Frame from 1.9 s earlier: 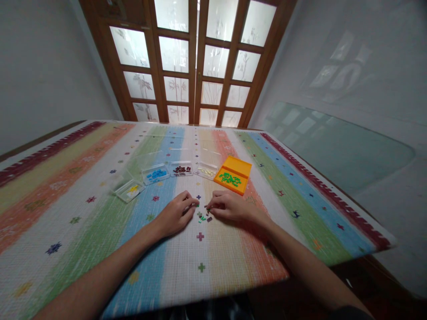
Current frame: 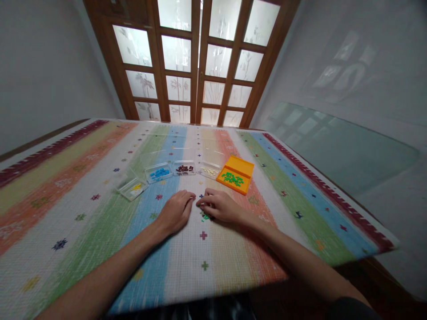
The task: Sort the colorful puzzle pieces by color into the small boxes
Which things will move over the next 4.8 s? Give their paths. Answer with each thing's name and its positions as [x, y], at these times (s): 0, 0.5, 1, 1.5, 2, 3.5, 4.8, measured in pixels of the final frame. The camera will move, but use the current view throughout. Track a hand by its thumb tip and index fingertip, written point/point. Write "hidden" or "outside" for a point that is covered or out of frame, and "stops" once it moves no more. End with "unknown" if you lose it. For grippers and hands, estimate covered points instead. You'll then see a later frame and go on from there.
green puzzle piece: [197, 205] [216, 187] [234, 180] hidden hidden hidden hidden
green puzzle piece: [206, 217] [206, 217] [206, 217] [206, 217] [205, 215] [237, 179] hidden
left hand: [191, 200]/[196, 202] [192, 200]/[196, 203] [192, 201]/[196, 203] [196, 211]/[203, 207] [197, 221]/[204, 216] [198, 221]/[203, 217] [194, 207]/[199, 209]
right hand: [202, 207]/[196, 208] [219, 189]/[215, 189] [237, 180]/[233, 180] [216, 211]/[212, 210] [209, 222]/[206, 220] [237, 182]/[238, 181] [207, 217]/[206, 219]

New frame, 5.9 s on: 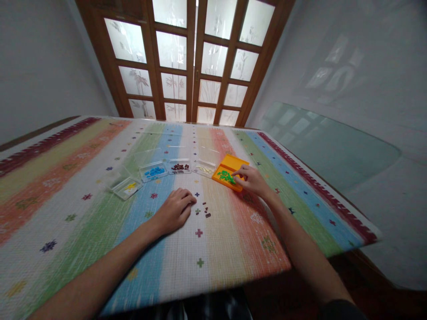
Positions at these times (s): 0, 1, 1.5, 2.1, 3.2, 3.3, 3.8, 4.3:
brown puzzle piece: [204, 204] [193, 178] [185, 167] hidden hidden hidden hidden hidden
brown puzzle piece: [206, 209] [206, 209] [206, 209] [202, 202] [183, 163] [182, 163] hidden hidden
right hand: [233, 179]/[231, 179] [195, 179]/[194, 181] [186, 168]/[183, 170] [207, 202]/[202, 204] [185, 163]/[181, 164] [184, 164]/[181, 165] [193, 167]/[190, 169] [212, 219]/[209, 219]

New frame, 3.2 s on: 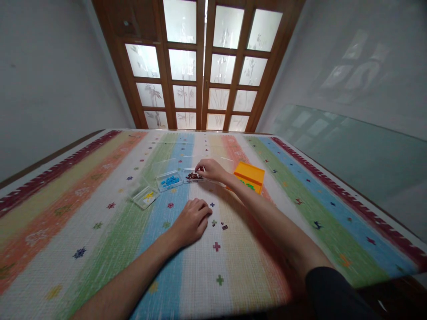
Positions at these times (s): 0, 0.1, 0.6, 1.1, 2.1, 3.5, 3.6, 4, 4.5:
brown puzzle piece: [225, 228] [225, 228] [225, 228] [224, 226] [197, 172] hidden hidden hidden hidden
brown puzzle piece: [224, 226] [224, 226] [224, 226] [224, 226] [224, 226] [211, 185] [205, 174] [197, 169] hidden
right hand: [199, 172]/[195, 173] [198, 173]/[194, 174] [207, 176]/[204, 178] [229, 231]/[226, 230] [196, 175]/[197, 173] [212, 187]/[211, 188] [206, 176]/[205, 178] [198, 170]/[196, 171] [202, 170]/[200, 170]

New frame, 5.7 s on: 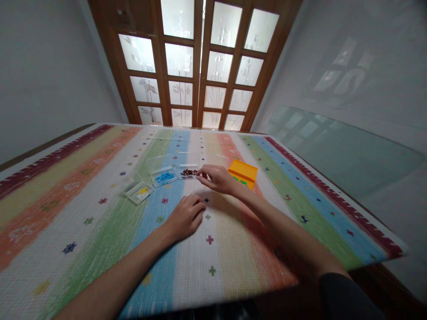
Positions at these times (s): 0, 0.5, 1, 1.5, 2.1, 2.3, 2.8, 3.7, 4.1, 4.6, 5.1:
clear box of blue pieces: [163, 177] [163, 177] [163, 177] [163, 177] [163, 177] [163, 177] [163, 177] [194, 192] [214, 202] [218, 198] [218, 198]
brown puzzle piece: [197, 176] [188, 172] hidden hidden hidden hidden hidden hidden hidden hidden hidden
left hand: [201, 212]/[205, 214] [203, 212]/[206, 214] [202, 212]/[206, 213] [202, 211]/[205, 213] [201, 209]/[205, 209] [181, 186]/[184, 177] [158, 166]/[153, 156] [183, 164]/[182, 162] [201, 176]/[201, 172] [211, 220]/[202, 172] [208, 209]/[205, 197]
right hand: [198, 178]/[197, 180] [189, 172]/[189, 174] [208, 191]/[206, 189] [221, 206]/[218, 208] [222, 205]/[215, 198] [222, 206]/[215, 200] [221, 207]/[214, 201] [214, 221]/[213, 190] [216, 217]/[218, 191] [220, 207]/[222, 188] [222, 211]/[222, 179]

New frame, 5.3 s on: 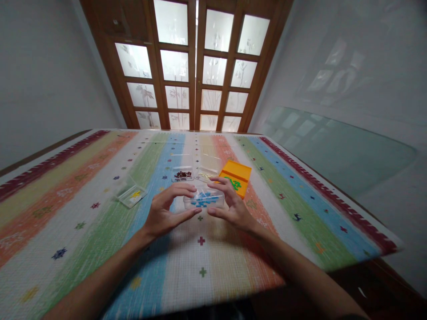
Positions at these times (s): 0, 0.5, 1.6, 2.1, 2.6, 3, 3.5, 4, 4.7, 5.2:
clear box of blue pieces: [204, 199] [205, 200] [195, 211] stops
clear box of brown pieces: [183, 174] [183, 174] [183, 174] [183, 174] [184, 169] [198, 190] [200, 194] [202, 199] [202, 205] [200, 203]
left hand: [198, 211]/[193, 199] [199, 211]/[194, 199] [176, 182]/[162, 152] [180, 181]/[172, 154] [181, 177]/[173, 157] [188, 201]/[186, 178] [191, 202]/[186, 189] [194, 205]/[189, 193] [194, 211]/[201, 195] [195, 215]/[199, 191]
right hand: [209, 213]/[209, 188] [210, 213]/[209, 195] [204, 226]/[201, 199] [205, 224]/[199, 198] [201, 217]/[200, 186] [206, 208]/[215, 166] [210, 208]/[210, 188] [207, 211]/[207, 187] [207, 212]/[202, 198] [206, 213]/[202, 198]

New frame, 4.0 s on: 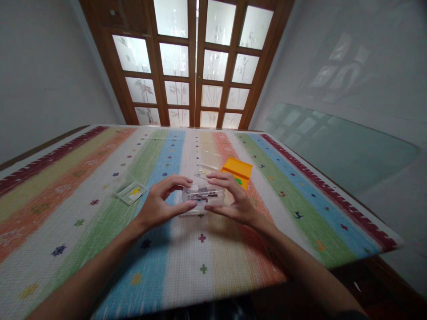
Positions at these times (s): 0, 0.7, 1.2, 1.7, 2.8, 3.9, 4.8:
clear box of brown pieces: [203, 196] [203, 202] [200, 201] [193, 197] [193, 202] stops
clear box of cream pieces: [207, 172] [207, 172] [207, 172] [207, 172] [203, 168] [200, 194] [199, 197]
left hand: [195, 202]/[190, 190] [195, 209]/[202, 192] [196, 212]/[200, 188] [188, 207]/[191, 189] [187, 200]/[180, 169] [197, 205]/[183, 182] [193, 204]/[195, 191]
right hand: [208, 208]/[208, 185] [208, 209]/[203, 196] [207, 211]/[203, 196] [218, 194]/[211, 177] [212, 154]/[218, 146] [204, 213]/[209, 184] [208, 206]/[205, 191]

